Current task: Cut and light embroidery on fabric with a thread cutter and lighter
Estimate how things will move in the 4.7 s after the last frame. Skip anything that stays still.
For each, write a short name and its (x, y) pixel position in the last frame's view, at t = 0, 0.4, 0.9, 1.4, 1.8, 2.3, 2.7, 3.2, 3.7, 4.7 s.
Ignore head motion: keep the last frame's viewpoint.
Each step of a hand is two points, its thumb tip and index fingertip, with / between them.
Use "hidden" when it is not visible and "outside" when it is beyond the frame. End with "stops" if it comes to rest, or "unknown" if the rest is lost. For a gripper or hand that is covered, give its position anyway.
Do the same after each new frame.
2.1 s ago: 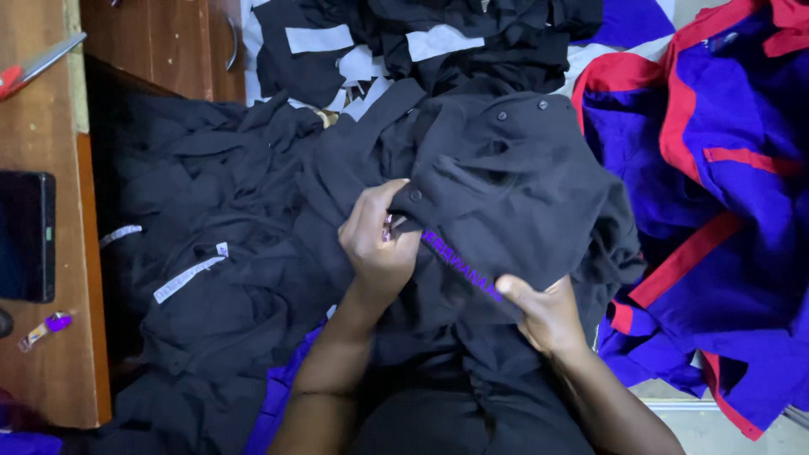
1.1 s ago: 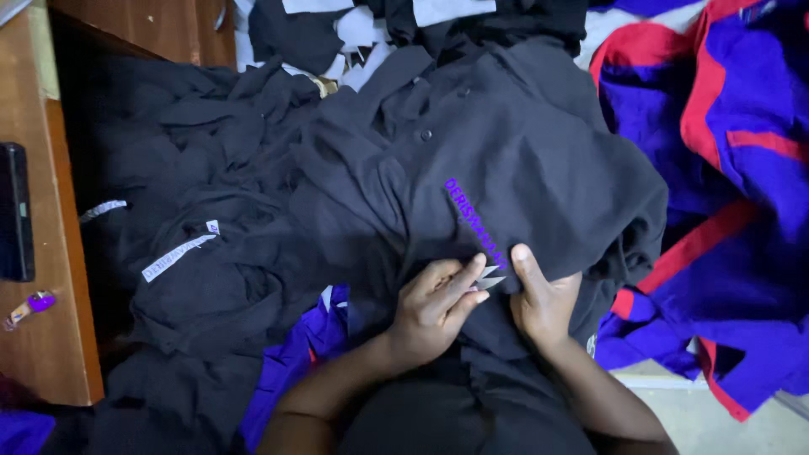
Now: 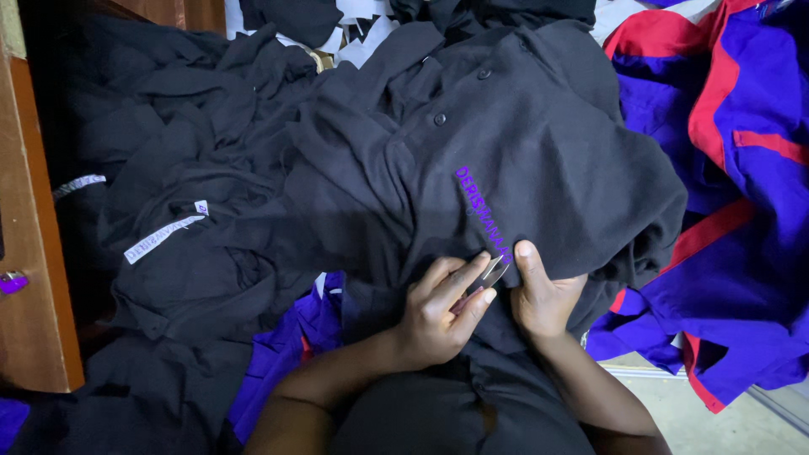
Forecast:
pink thread snips: (485, 277) (486, 278) (490, 268) (489, 264) (476, 265) (476, 248) (478, 251) (478, 249) stops
left hand: (491, 296)/(489, 265) (490, 295)/(488, 266) (490, 286)/(491, 266) (491, 282)/(491, 261) (483, 278)/(481, 248) (482, 265)/(482, 232) (481, 270)/(482, 238) (482, 269)/(482, 237) (484, 262)/(487, 242) (483, 261)/(482, 235)
right hand: (528, 250)/(556, 230) (530, 247)/(557, 228) (531, 249)/(547, 231) (530, 249)/(545, 230) (534, 264)/(545, 231) (523, 242)/(533, 208) (522, 246)/(532, 212) (525, 247)/(537, 214) (513, 248)/(522, 220) (515, 250)/(530, 217)

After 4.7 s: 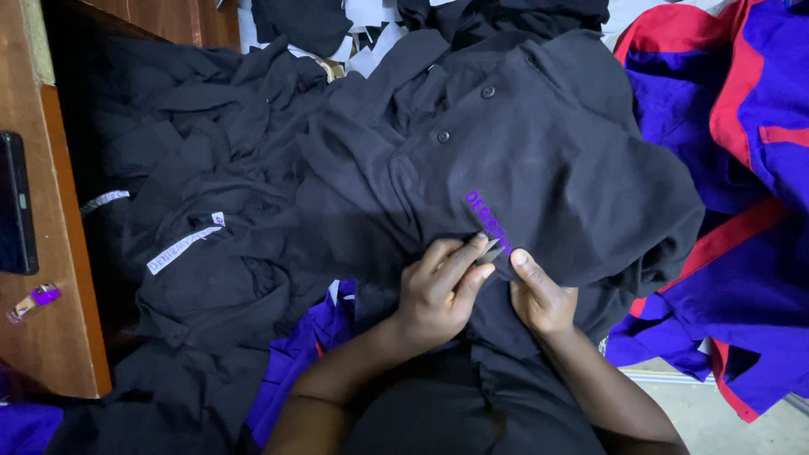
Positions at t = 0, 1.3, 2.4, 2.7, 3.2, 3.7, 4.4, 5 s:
right hand: (524, 259)/(538, 225) (539, 270)/(536, 233) (533, 271)/(534, 232) (533, 273)/(533, 235) (529, 285)/(524, 234) (537, 284)/(526, 232) stops

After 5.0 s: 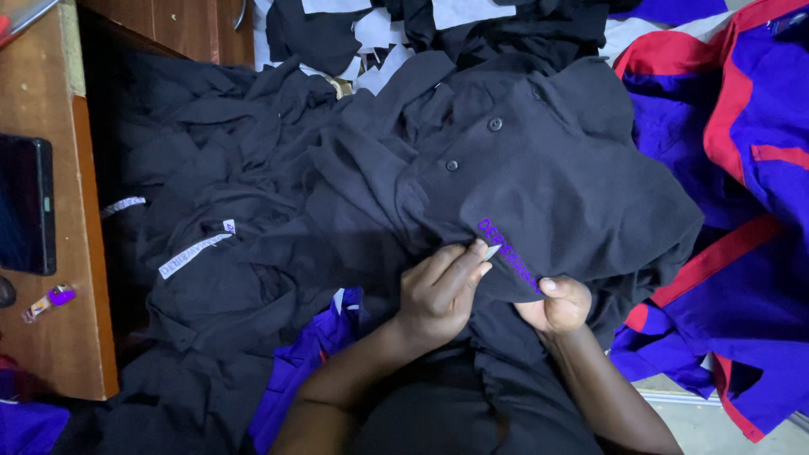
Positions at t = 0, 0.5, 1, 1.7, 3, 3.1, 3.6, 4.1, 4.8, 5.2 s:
black polo shirt with purple embroidery: (516, 201) (515, 203) (515, 203) (514, 204) (514, 205) (514, 205) (511, 203) (512, 206) (511, 200) (510, 185)
pink thread snips: (487, 255) (483, 261) (490, 255) (483, 252) (494, 267) (496, 270) (488, 263) (493, 263) hidden hidden
left hand: (491, 269)/(489, 253) (490, 278)/(484, 254) (496, 269)/(489, 252) (487, 266)/(482, 249) (501, 284)/(490, 260) (506, 287)/(496, 262) (497, 283)/(483, 255) (503, 280)/(491, 259) (516, 376)/(515, 390) (473, 310)/(503, 293)
right hand: (538, 300)/(525, 248) (533, 299)/(519, 247) (530, 300)/(522, 244) (532, 297)/(522, 241) (526, 300)/(536, 242) (520, 301)/(534, 249) (521, 301)/(516, 256) (524, 299)/(503, 268) (527, 298)/(531, 241) (545, 297)/(525, 274)

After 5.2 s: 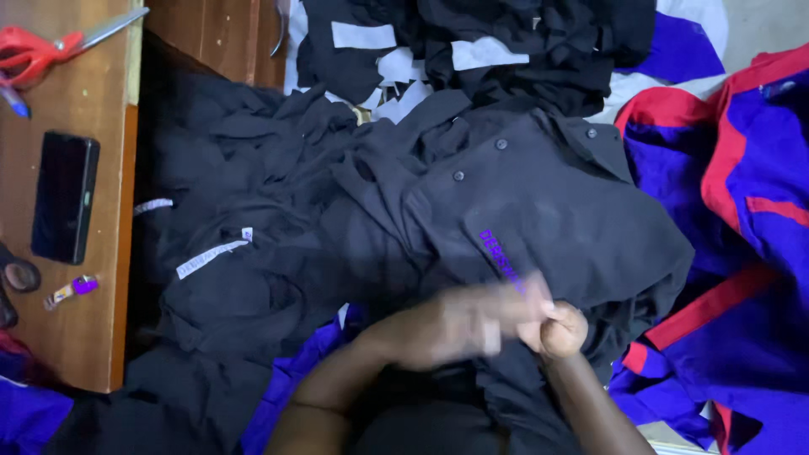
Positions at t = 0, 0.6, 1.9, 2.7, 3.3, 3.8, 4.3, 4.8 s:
pink thread snips: hidden hidden (470, 269) (470, 269) (514, 299) (539, 316) (529, 329) (531, 323)
clear lighter with purple top: (71, 292) (71, 292) (71, 292) (71, 292) (71, 292) (71, 292) (71, 292) (73, 316)
left hand: (481, 324)/(511, 309) (522, 311)/(520, 310) (475, 284)/(477, 255) (479, 281)/(475, 253) (529, 347)/(544, 316) (286, 295)/(287, 272) (143, 306)/(63, 323) (103, 317)/(76, 314)
right hand: (549, 322)/(530, 298) (549, 319)/(539, 272) stops

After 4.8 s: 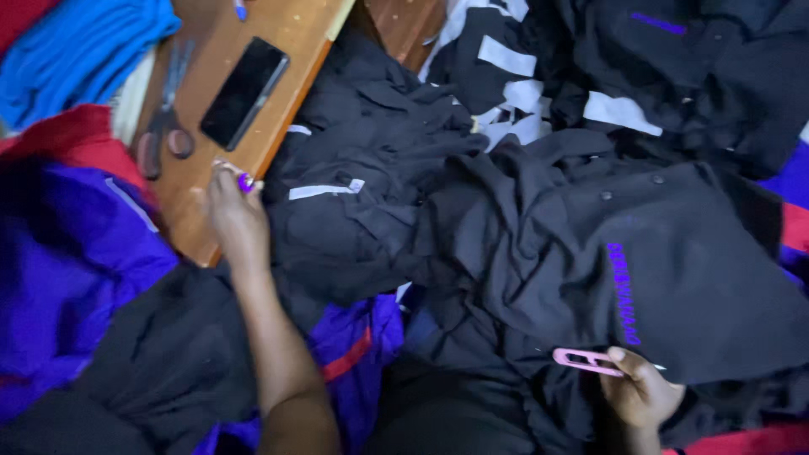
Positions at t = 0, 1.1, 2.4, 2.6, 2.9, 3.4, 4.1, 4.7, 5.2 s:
black polo shirt with purple embroidery: (626, 246) (625, 268) (627, 266) (628, 265) (627, 264) (635, 261) (619, 264) (620, 267) (626, 265)
pink thread snips: (600, 363) (583, 395) (590, 391) (591, 390) (589, 387) (601, 386) (581, 392) (583, 393) (588, 390)
clear lighter with purple top: (236, 178) (600, 289) (609, 304) (612, 308) (619, 321) (635, 350) (618, 274) (615, 281) (613, 287)
left hand: (256, 190)/(240, 178) (603, 277)/(586, 315) (602, 293)/(586, 316) (607, 300)/(589, 320) (617, 313)/(593, 332) (631, 341)/(601, 357) (608, 265)/(587, 288) (605, 267)/(583, 290) (621, 310)/(608, 322)
right hand: (620, 356)/(659, 331) (595, 387)/(604, 392) (603, 384)/(605, 362) (605, 383)/(606, 352) (608, 388)/(615, 373) (612, 383)/(629, 351) (591, 392)/(610, 369) (596, 392)/(612, 376) (604, 387)/(621, 354)

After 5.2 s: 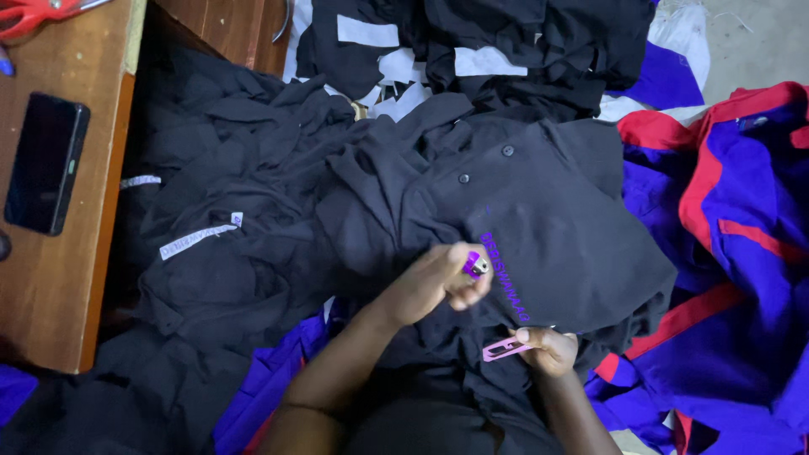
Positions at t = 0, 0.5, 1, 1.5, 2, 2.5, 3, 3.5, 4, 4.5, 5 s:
pink thread snips: (511, 346) (520, 351) (513, 350) (514, 349) (515, 342) (504, 337) (489, 298) (501, 301) stops
clear lighter with purple top: (473, 264) (501, 298) (470, 237) (389, 209) (40, 280) (55, 299) stops
left hand: (482, 286)/(480, 298) (480, 281)/(499, 274) (478, 248)/(482, 227) (408, 219)/(417, 204) (50, 297)/(2, 288) (472, 324)/(472, 303) (492, 325)/(498, 300) (506, 321)/(501, 294) (508, 320)/(502, 293) (507, 318)/(499, 300) (507, 317)/(500, 293)
right hand: (523, 339)/(531, 301) (533, 330)/(552, 345) (526, 325)/(535, 343) (528, 328)/(547, 343) (530, 320)/(547, 340) (532, 308)/(523, 302) (527, 303)/(547, 271) (538, 294)/(559, 267) stops

